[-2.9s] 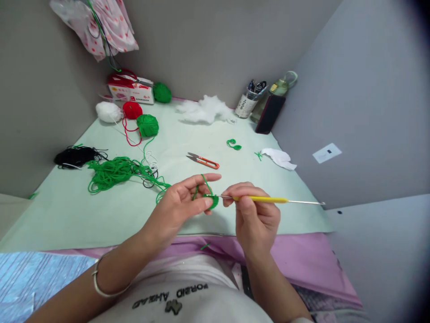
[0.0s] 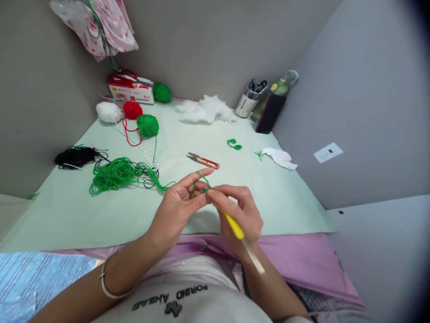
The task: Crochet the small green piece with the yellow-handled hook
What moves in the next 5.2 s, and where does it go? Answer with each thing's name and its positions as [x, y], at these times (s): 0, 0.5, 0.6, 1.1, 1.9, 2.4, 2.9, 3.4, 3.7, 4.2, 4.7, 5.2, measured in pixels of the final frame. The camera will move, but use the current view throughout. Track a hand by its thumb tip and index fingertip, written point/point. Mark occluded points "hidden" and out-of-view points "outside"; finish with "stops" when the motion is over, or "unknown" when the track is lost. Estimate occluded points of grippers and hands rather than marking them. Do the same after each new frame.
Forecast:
yellow-handled crochet hook: [235, 228] [256, 187] [252, 183] [253, 217] [255, 195] [247, 191] [257, 187] [246, 227] [253, 199] [250, 195] stops
small green crochet piece: [208, 193] [214, 196] [211, 197] [206, 193] [209, 193] [213, 205] [209, 203] [211, 203] [209, 198] [213, 203] [213, 198] [212, 202]
left hand: [218, 192]/[215, 172] [214, 194]/[218, 176] [212, 195]/[216, 177] [206, 196]/[213, 179] [217, 195]/[216, 173] [219, 204]/[223, 180] [214, 200]/[216, 180] [215, 195]/[215, 177] [219, 197]/[219, 178] stops
right hand: [219, 200]/[209, 193] [236, 185]/[226, 187] [240, 182]/[229, 187] [225, 204]/[212, 203] [234, 191]/[225, 191] [235, 190]/[225, 193] [245, 186]/[231, 192] [223, 204]/[213, 199] [230, 193]/[218, 193] [233, 190]/[222, 192] [233, 189]/[222, 190] [235, 188]/[225, 192]

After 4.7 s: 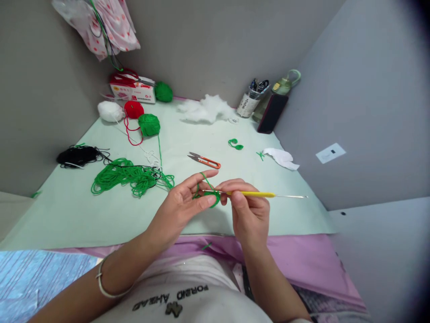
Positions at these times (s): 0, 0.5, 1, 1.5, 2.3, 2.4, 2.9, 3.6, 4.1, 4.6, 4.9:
yellow-handled crochet hook: [255, 194] [253, 193] [255, 194] [255, 187] [254, 187] [255, 188] [256, 200] [262, 206] [264, 196] [260, 191] [248, 229]
left hand: [219, 195]/[219, 173] [219, 197]/[221, 175] [223, 202]/[222, 182] [217, 200]/[216, 176] [219, 202]/[223, 186] [220, 202]/[224, 186] [220, 198]/[216, 170] [214, 199]/[212, 176] [216, 195]/[217, 175] [214, 198]/[216, 179] [211, 198]/[211, 177]
right hand: [235, 190]/[223, 191] [237, 188]/[227, 192] [233, 191]/[225, 192] [243, 186]/[232, 193] [244, 185]/[233, 194] [242, 187]/[230, 194] [230, 194]/[226, 195] [233, 200]/[223, 200] [245, 193]/[236, 196] [241, 191]/[230, 194] [222, 209]/[210, 205]

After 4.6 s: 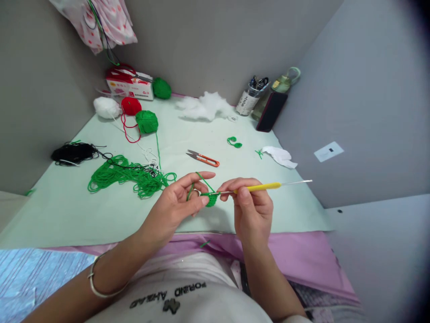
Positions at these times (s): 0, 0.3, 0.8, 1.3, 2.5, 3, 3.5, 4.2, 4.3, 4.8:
yellow-handled crochet hook: [259, 188] [248, 225] [256, 196] [256, 183] [234, 241] [257, 190] [269, 213] [242, 236] [225, 244] [250, 203]
left hand: [213, 195]/[215, 176] [210, 195]/[209, 174] [217, 193]/[218, 173] [217, 200]/[223, 180] [216, 199]/[215, 173] [215, 197]/[217, 176] [207, 197]/[211, 175] [209, 200]/[209, 171] [214, 200]/[210, 170] [214, 196]/[215, 173]
right hand: [240, 187]/[229, 190] [221, 206]/[209, 201] [234, 191]/[225, 192] [244, 181]/[236, 188] [218, 204]/[205, 200] [236, 187]/[224, 190] [235, 203]/[222, 203] [218, 207]/[204, 203] [213, 207]/[202, 202] [221, 196]/[211, 192]

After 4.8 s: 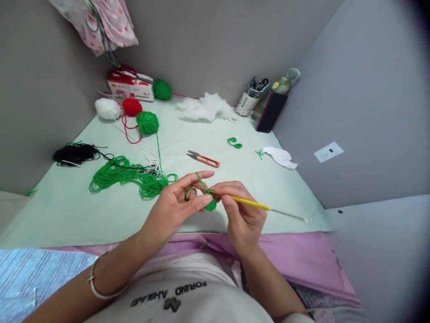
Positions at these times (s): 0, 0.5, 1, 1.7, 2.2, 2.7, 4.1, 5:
yellow-handled crochet hook: [250, 203] [251, 193] [256, 187] [227, 246] [253, 197] [254, 183] [256, 194] [254, 188]
right hand: [221, 196]/[211, 193] [232, 187]/[222, 190] [236, 187]/[225, 195] [211, 207]/[200, 204] [230, 192]/[219, 195] [240, 184]/[230, 191] [234, 189]/[224, 190] [230, 187]/[221, 190]

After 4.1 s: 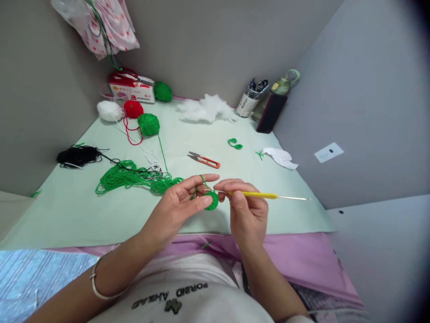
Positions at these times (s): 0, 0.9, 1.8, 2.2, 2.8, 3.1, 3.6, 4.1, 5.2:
yellow-handled crochet hook: [257, 195] [255, 189] [257, 196] [231, 242] [261, 214] [263, 202] [246, 231] [256, 192] [257, 190]
left hand: [216, 196]/[217, 177] [214, 194]/[218, 179] [209, 204]/[216, 186] [206, 202]/[217, 188] [213, 204]/[227, 181] [212, 201]/[217, 175] [219, 197]/[220, 178] [213, 200]/[222, 185] [218, 204]/[218, 179]
right hand: [236, 190]/[226, 191] [232, 188]/[222, 191] [232, 195]/[221, 200] [214, 212]/[200, 209] [233, 204]/[223, 201] [238, 195]/[228, 196] [222, 203]/[212, 199] [240, 192]/[230, 197] [240, 189]/[230, 194]

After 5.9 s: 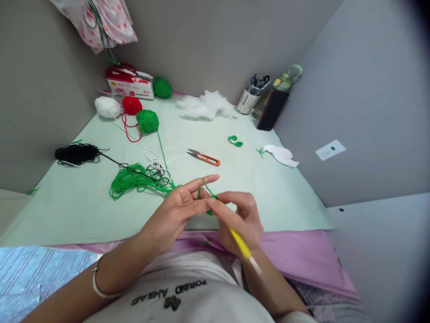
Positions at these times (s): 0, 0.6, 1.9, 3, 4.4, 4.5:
yellow-handled crochet hook: [241, 243] [243, 224] [267, 198] [257, 216] [260, 186] [259, 184]
small green crochet piece: [212, 205] [209, 204] [208, 199] [206, 199] [205, 206] [210, 206]
left hand: [217, 199]/[217, 175] [214, 190]/[218, 177] [213, 202]/[218, 182] [208, 199]/[214, 188] [216, 199]/[225, 180] [218, 201]/[225, 179]
right hand: [218, 207]/[208, 203] [222, 199]/[213, 193] [241, 196]/[227, 201] [226, 208]/[213, 206] [246, 184]/[235, 192] [246, 185]/[235, 193]

